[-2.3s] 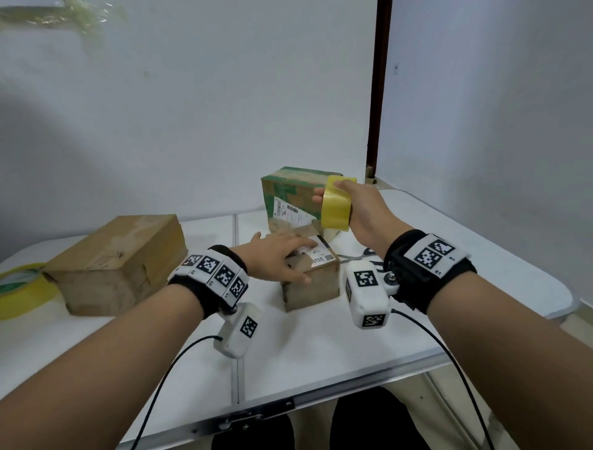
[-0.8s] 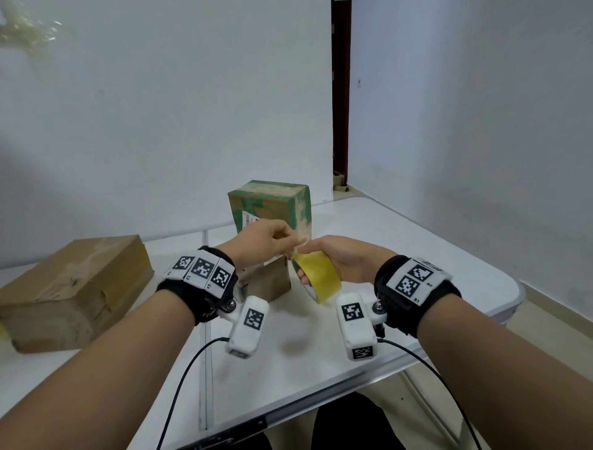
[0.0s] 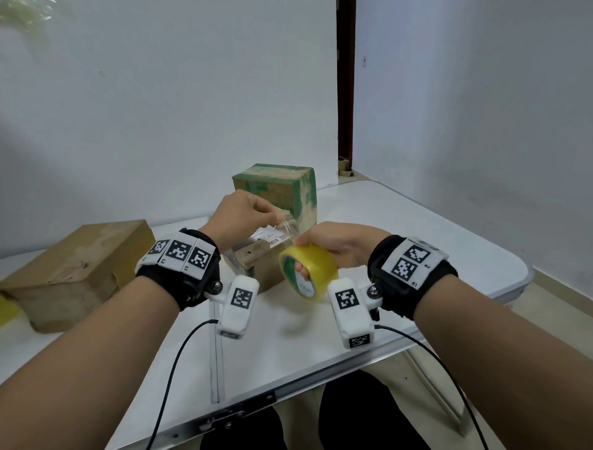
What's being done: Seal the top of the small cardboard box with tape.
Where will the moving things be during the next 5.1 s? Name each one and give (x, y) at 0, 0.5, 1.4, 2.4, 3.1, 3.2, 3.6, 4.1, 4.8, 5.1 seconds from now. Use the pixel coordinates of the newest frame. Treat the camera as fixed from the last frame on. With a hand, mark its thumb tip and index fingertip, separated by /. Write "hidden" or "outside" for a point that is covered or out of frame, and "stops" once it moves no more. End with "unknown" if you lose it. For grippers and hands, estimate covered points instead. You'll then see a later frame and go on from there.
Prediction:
small cardboard box: (262, 260) (262, 260) (237, 253) (229, 253) (232, 253) (234, 251) (238, 247) (227, 254) (235, 258) (246, 256)
yellow tape roll: (309, 271) (282, 281) (279, 281) (279, 283) (279, 279) (280, 280) (284, 269) (252, 210) (251, 194) (255, 198)
left hand: (282, 215)/(280, 219) (246, 226)/(247, 233) (245, 234)/(243, 237) (230, 247)/(256, 238) (254, 274)/(253, 233) (257, 274)/(252, 229) (262, 273)/(253, 225) (242, 244)/(245, 234) (259, 246)/(250, 216) (264, 242)/(252, 214)
right hand: (297, 242)/(293, 256) (269, 255)/(263, 267) (262, 254)/(265, 264) (261, 256)/(262, 268) (263, 253)/(263, 263) (261, 253)/(265, 258) (261, 239)/(268, 242) (227, 164)/(241, 185) (246, 169)/(240, 178) (249, 173)/(242, 182)

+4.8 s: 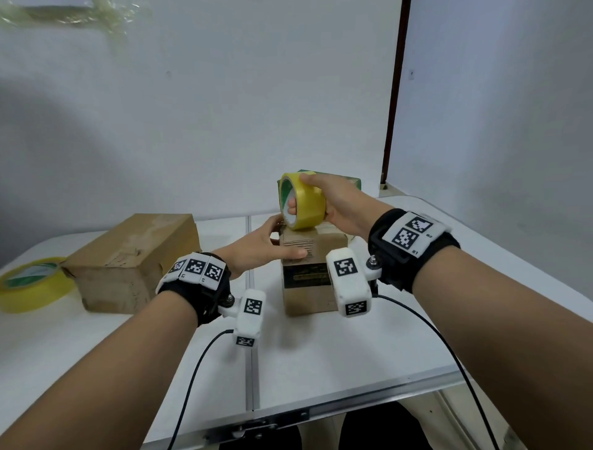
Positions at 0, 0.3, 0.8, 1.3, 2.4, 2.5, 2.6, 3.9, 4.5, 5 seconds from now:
small cardboard box: (310, 270) (314, 266) (310, 266) (305, 264) (306, 251) (307, 251) (308, 250) (314, 248) (315, 247) (318, 259)
yellow tape roll: (302, 200) (311, 208) (347, 237) (362, 267) (359, 292) (356, 291) (354, 295) (334, 287) stops
black-handled scissors: (393, 260) (393, 260) (393, 260) (393, 260) (393, 260) (393, 260) (393, 260) (376, 265) (377, 236) (301, 206)
left hand: (306, 254)/(297, 222) (310, 250)/(298, 220) (307, 245)/(293, 213) (306, 241)/(300, 209) (298, 252)/(309, 217) (301, 244)/(313, 216) (308, 230)/(312, 216) (314, 238)/(308, 221) (318, 237)/(309, 223) (316, 243)/(307, 208)
right hand: (302, 175)/(294, 183) (306, 180)/(297, 188) (317, 193)/(310, 207) (327, 219)/(318, 232) (322, 243)/(315, 254) (321, 244)/(315, 254) (321, 245)/(315, 257) (387, 266)/(381, 262) (384, 239)/(388, 231) (313, 221)/(304, 205)

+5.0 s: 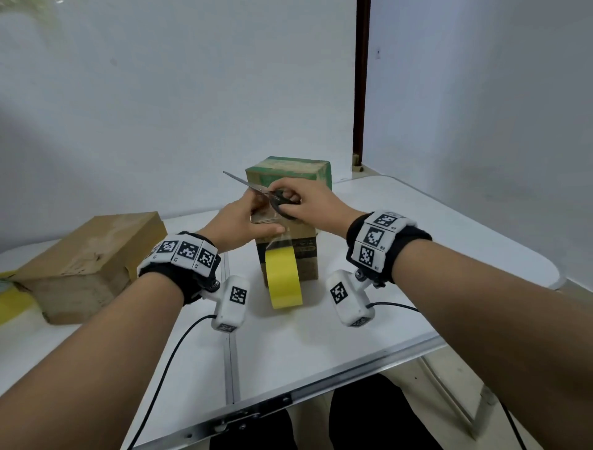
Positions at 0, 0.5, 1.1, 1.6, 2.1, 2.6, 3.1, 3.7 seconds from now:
small cardboard box: (291, 246) (291, 242) (290, 247) (285, 243) (285, 240) (283, 235) stops
yellow tape roll: (283, 276) (283, 276) (254, 286) (249, 301) (255, 295) (267, 300) (265, 299) (261, 300)
black-handled scissors: (266, 193) (263, 201) (260, 201) (258, 201) (265, 193) (314, 239) (313, 243) (298, 242)
left hand: (285, 230)/(275, 195) (243, 219)/(235, 221) (277, 244)/(267, 242) (273, 249)/(263, 253) (272, 250)/(273, 251) (270, 252)/(273, 251) stops
right hand: (281, 208)/(271, 192) (273, 221)/(270, 198) (272, 218)/(272, 199) (272, 218)/(271, 198) (269, 202)/(274, 195) (310, 241)/(320, 248) (313, 247)/(321, 251) (296, 243)/(304, 246)

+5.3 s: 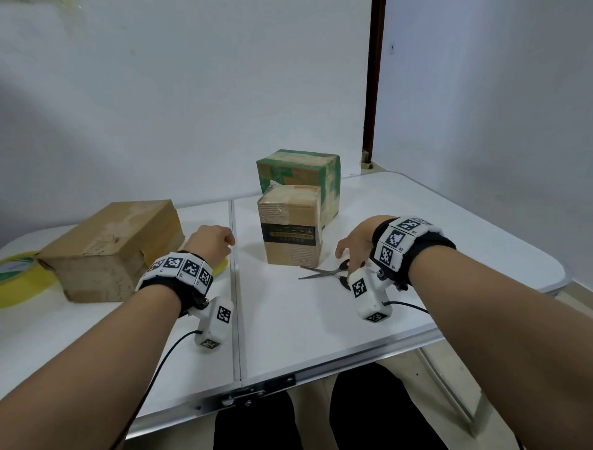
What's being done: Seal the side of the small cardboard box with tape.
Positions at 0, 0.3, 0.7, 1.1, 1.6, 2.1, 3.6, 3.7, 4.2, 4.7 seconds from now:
black-handled scissors: (332, 273) (317, 266) stops
left hand: (224, 245)/(231, 243) (229, 246)/(229, 249) (256, 178)/(269, 170) (274, 186)/(285, 181) (277, 189)/(292, 190) (286, 215)/(290, 194) (275, 219)/(285, 192) (274, 218)/(284, 192) (285, 205)/(288, 188) (296, 210)/(297, 194)
right hand: (345, 265)/(345, 251) (345, 197)/(337, 205) (279, 186)/(277, 182) (279, 192)/(270, 196) (285, 190)/(282, 197) (289, 191)/(286, 198) (298, 218)/(286, 195) (302, 215)/(286, 193) (299, 202)/(299, 186) (298, 210)/(296, 195)

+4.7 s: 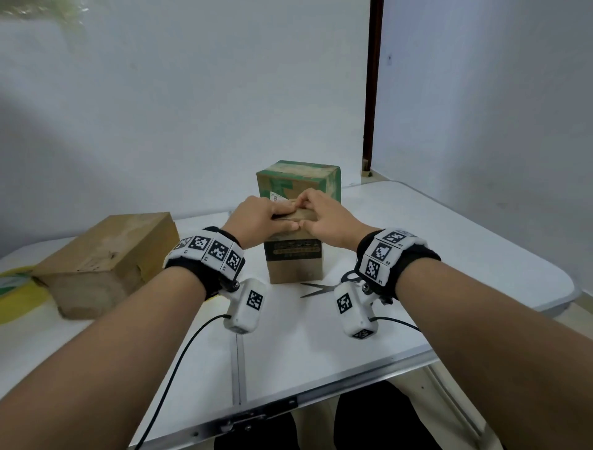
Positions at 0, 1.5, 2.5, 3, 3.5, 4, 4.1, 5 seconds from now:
small cardboard box: (294, 246) (277, 257) (276, 259) stops
yellow tape roll: (201, 286) (201, 286) (202, 277) (227, 199) (260, 179) (322, 212) (332, 215) (320, 257)
left hand: (297, 223)/(298, 206) (286, 267)/(281, 231) (218, 280)/(209, 279) (244, 232)/(238, 227) (275, 212)/(268, 207) (297, 210)/(299, 206) (294, 250)/(296, 233) (288, 222)/(290, 212)
right hand: (299, 223)/(297, 207) (299, 245)/(297, 247) (311, 203)/(304, 220) (285, 162)/(273, 165) (291, 162)/(284, 157) (333, 187)/(332, 184) (338, 191)/(336, 189) (309, 221)/(309, 221)

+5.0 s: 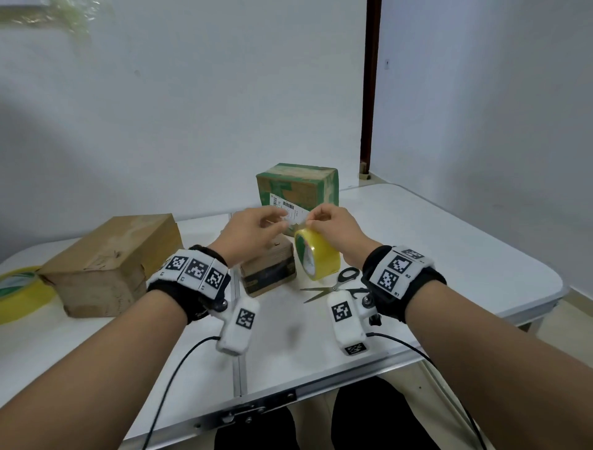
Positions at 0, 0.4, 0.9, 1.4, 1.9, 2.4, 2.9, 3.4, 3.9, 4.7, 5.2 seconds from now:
small cardboard box: (268, 265) (268, 265) (268, 265) (268, 265) (264, 252) (266, 252) (266, 260) (264, 260) (264, 261) (266, 249) (268, 253)
yellow tape roll: (317, 253) (332, 253) (331, 250) (310, 274) (303, 284) (303, 285) (303, 289) (305, 291) (306, 293) (298, 236) (274, 195)
left hand: (287, 222)/(289, 213) (321, 226)/(313, 232) (308, 219)/(306, 223) (266, 200)/(263, 205) (258, 227)/(253, 230) (262, 231)/(255, 235) (262, 227)/(271, 225) (275, 244)/(281, 233) (273, 267)/(285, 242) (271, 221)/(279, 212) (266, 219)/(267, 207)
right hand: (307, 222)/(307, 222) (324, 219)/(314, 223) (316, 218)/(307, 235) (304, 237)/(306, 260) (291, 250)/(289, 267) (290, 251)/(290, 266) (288, 255)/(291, 271) (288, 255)/(293, 275) (290, 256)/(296, 277) (281, 205)/(276, 223) (258, 158)/(260, 186)

